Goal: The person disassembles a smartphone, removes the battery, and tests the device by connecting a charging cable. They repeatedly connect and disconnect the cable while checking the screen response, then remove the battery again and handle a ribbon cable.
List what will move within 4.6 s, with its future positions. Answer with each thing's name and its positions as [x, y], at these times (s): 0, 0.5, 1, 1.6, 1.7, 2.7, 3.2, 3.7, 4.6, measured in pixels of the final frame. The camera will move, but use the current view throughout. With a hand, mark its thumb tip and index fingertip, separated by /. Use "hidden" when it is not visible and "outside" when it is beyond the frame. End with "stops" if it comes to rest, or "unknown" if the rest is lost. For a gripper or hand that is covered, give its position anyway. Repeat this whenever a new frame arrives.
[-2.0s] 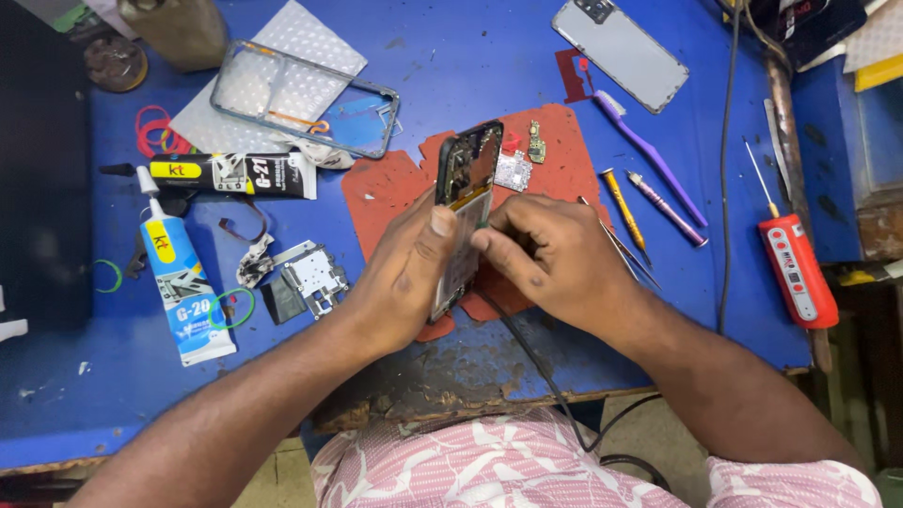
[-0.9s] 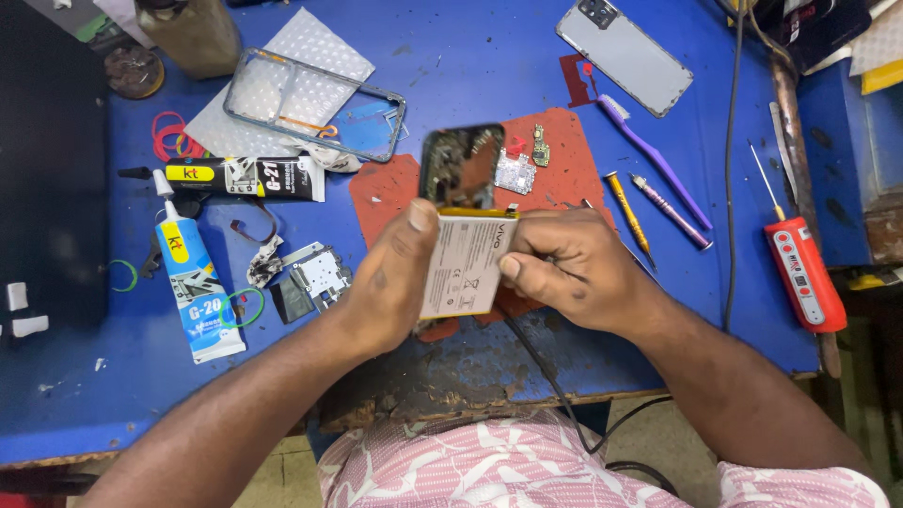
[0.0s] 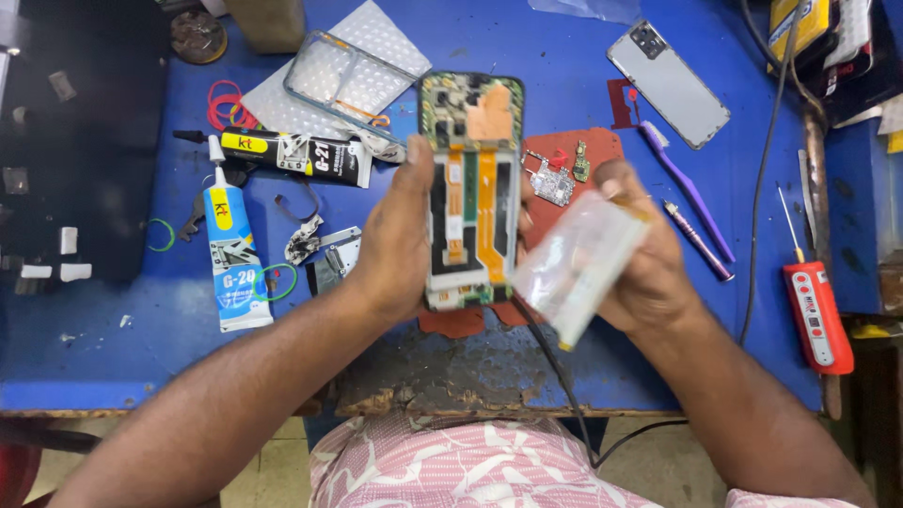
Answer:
opened smartphone body: [471, 190] [461, 178] [513, 222] [513, 238] [514, 239] [509, 243] [519, 262] [513, 248] [480, 204]
silver phone battery: [581, 268] [710, 115] [646, 153] stops
orange ribbon cable: [487, 214] [478, 204] [519, 244] [520, 254] [518, 257] [517, 258] [527, 271] [518, 265] [495, 256]
left hand: [409, 136]/[507, 165] [401, 132]/[500, 150] [481, 182]/[545, 222] [499, 201]/[543, 229] [497, 205]/[541, 222] [499, 204]/[543, 231] [523, 223]/[540, 254] [510, 201]/[540, 242] [455, 154]/[512, 203]
right hand: [613, 254]/[612, 188] [733, 141]/[751, 77] [592, 197]/[599, 187] [548, 214]/[549, 197] [544, 216]/[545, 199] [545, 223]/[549, 206] [546, 234]/[557, 219] [543, 237]/[559, 225] [542, 257]/[580, 234]

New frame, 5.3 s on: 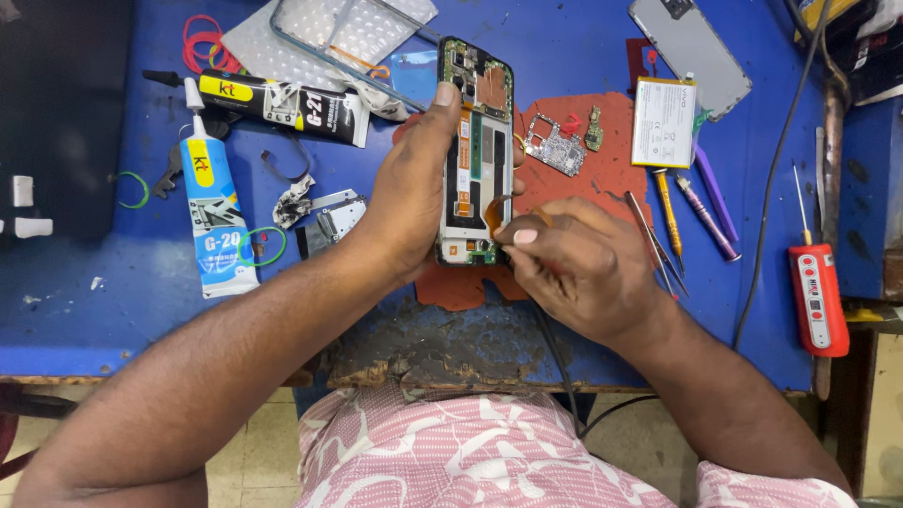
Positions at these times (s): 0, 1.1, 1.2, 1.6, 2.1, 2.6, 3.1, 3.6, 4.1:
opened smartphone body: [476, 152] [479, 158] [490, 165] [456, 119] [469, 116] [473, 84] stops
orange ribbon cable: [494, 209] [496, 210] [504, 193] [562, 152] [583, 135] [565, 161] [547, 187] [567, 173] [565, 152]
left hand: [441, 91]/[507, 143] [451, 93]/[513, 153] [467, 101]/[516, 162] [463, 82]/[451, 32] [457, 98]/[428, 28] [552, 219]/[539, 202] [541, 204]/[528, 192] [535, 197]/[525, 192] [520, 174]/[521, 176]
right hand: [505, 242]/[534, 228] [518, 240]/[557, 195] [532, 226]/[580, 180] [599, 160]/[640, 112] [604, 166]/[652, 123] [574, 198]/[613, 151] [582, 181]/[569, 163] [601, 167]/[599, 171] [635, 137]/[632, 150]

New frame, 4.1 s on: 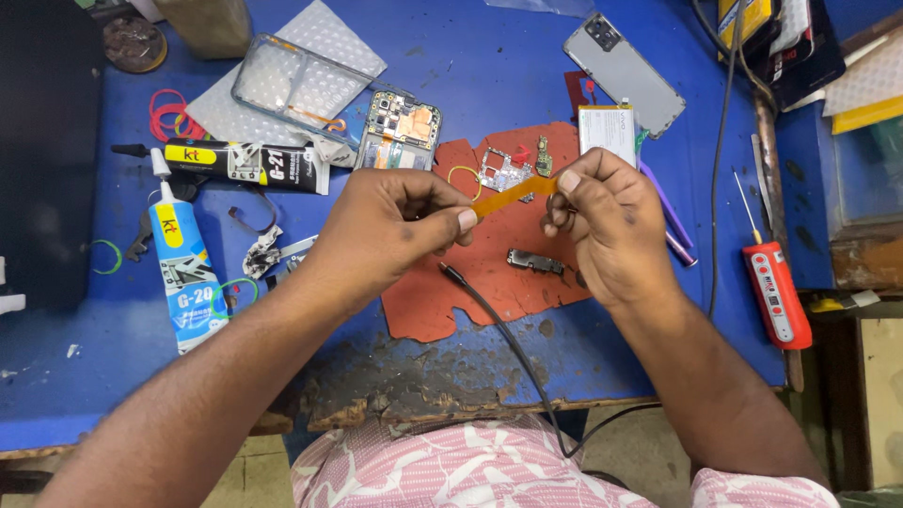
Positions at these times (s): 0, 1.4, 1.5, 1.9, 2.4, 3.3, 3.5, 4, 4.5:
orange ribbon cable: [508, 195] [493, 209] [494, 206] [494, 207] [509, 176] [516, 176] [512, 178] [505, 185] [516, 227]
left hand: [467, 220]/[470, 221] [469, 218]/[467, 221] [464, 214]/[461, 218] [454, 213]/[463, 209] [447, 183]/[453, 180] [457, 191]/[453, 189] [456, 190]/[446, 194] [465, 191]/[449, 192] [481, 239]/[489, 205]
right hand: [570, 175]/[570, 186] [543, 199]/[548, 209] [542, 201]/[546, 209] [542, 205]/[543, 210] [571, 177]/[571, 184] [586, 169]/[585, 171] [582, 173]/[580, 172] [587, 181]/[585, 147] [531, 225]/[540, 228]

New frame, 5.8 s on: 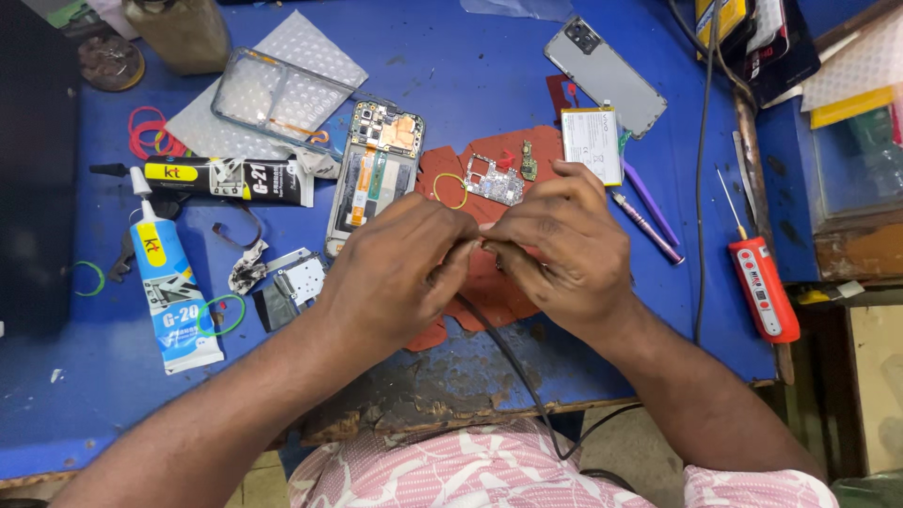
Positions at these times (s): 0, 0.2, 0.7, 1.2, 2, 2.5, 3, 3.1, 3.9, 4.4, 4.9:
orange ribbon cable: [480, 240] [476, 238] [479, 230] [474, 231] [473, 235] [474, 235] [467, 235] [467, 235] [460, 242] [460, 240] [467, 241]
left hand: [469, 253]/[466, 237] [465, 243]/[460, 228] [473, 240]/[467, 216] [471, 246]/[463, 222] [466, 245]/[456, 229] [468, 245]/[457, 220] [451, 240]/[451, 227] [449, 243]/[450, 229] [453, 267]/[445, 246] [445, 246]/[441, 235] [445, 236]/[443, 243]

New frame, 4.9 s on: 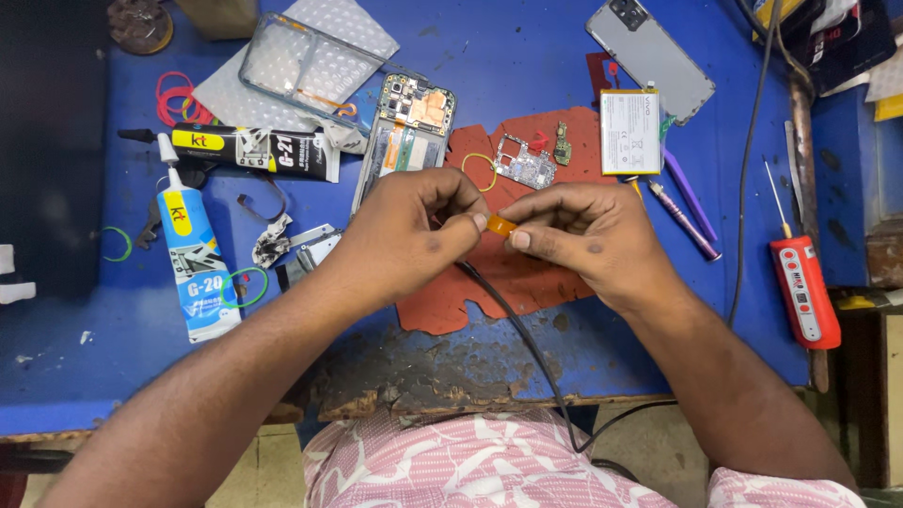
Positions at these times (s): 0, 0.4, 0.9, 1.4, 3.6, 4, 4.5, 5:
orange ribbon cable: [501, 226] [498, 229] [501, 236] [494, 178] [299, 53] stops
dark-backed orange ribbon cable: [271, 216] [271, 216] [271, 216] [271, 216] [271, 216] [374, 213] [514, 210] [517, 224]
left hand: [479, 219]/[476, 227] [477, 223]/[481, 232] [489, 229]/[477, 230] [435, 149]/[420, 156] [183, 99]/[177, 94] [252, 183]/[233, 177] [489, 233]/[487, 227] [485, 252]/[486, 236]
right hand: [519, 238]/[510, 216] [521, 241]/[509, 219] [515, 243]/[507, 226] [536, 207]/[536, 197] [526, 182]/[536, 177] [513, 200]/[517, 191] [533, 237]/[523, 192] [552, 207]/[551, 193]

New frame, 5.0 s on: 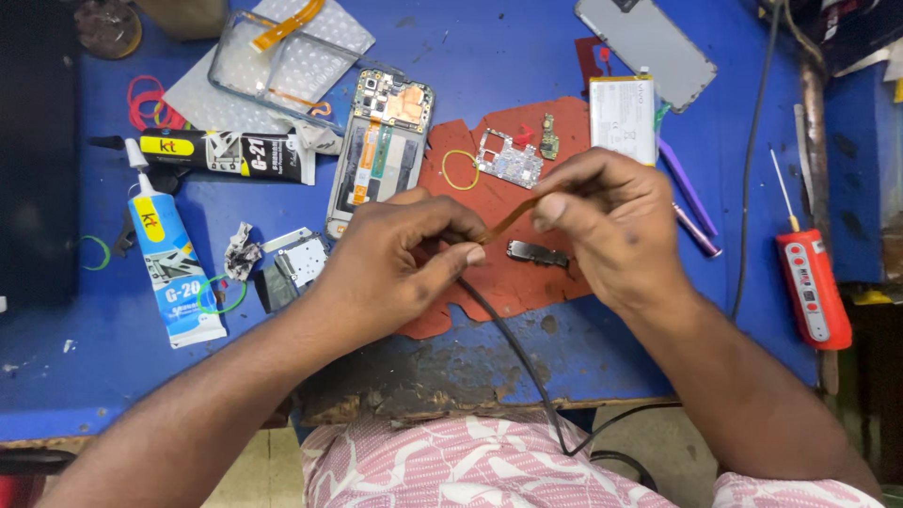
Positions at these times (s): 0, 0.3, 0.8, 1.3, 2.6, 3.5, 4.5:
dark-backed orange ribbon cable: [514, 216] [502, 209] [512, 211] [505, 210] [492, 206] [445, 200] [515, 186]
left hand: [474, 252]/[475, 234] [455, 245]/[474, 225] [441, 267]/[486, 215] [457, 250]/[469, 224] [446, 249]/[460, 211] [425, 223]/[422, 200] [456, 238]/[477, 230]
right hand: [547, 200]/[548, 185] [568, 176]/[570, 179] [574, 167]/[577, 174] [571, 172]/[573, 179] [563, 174]/[565, 183] [599, 158]/[604, 156] [519, 244]/[539, 193]

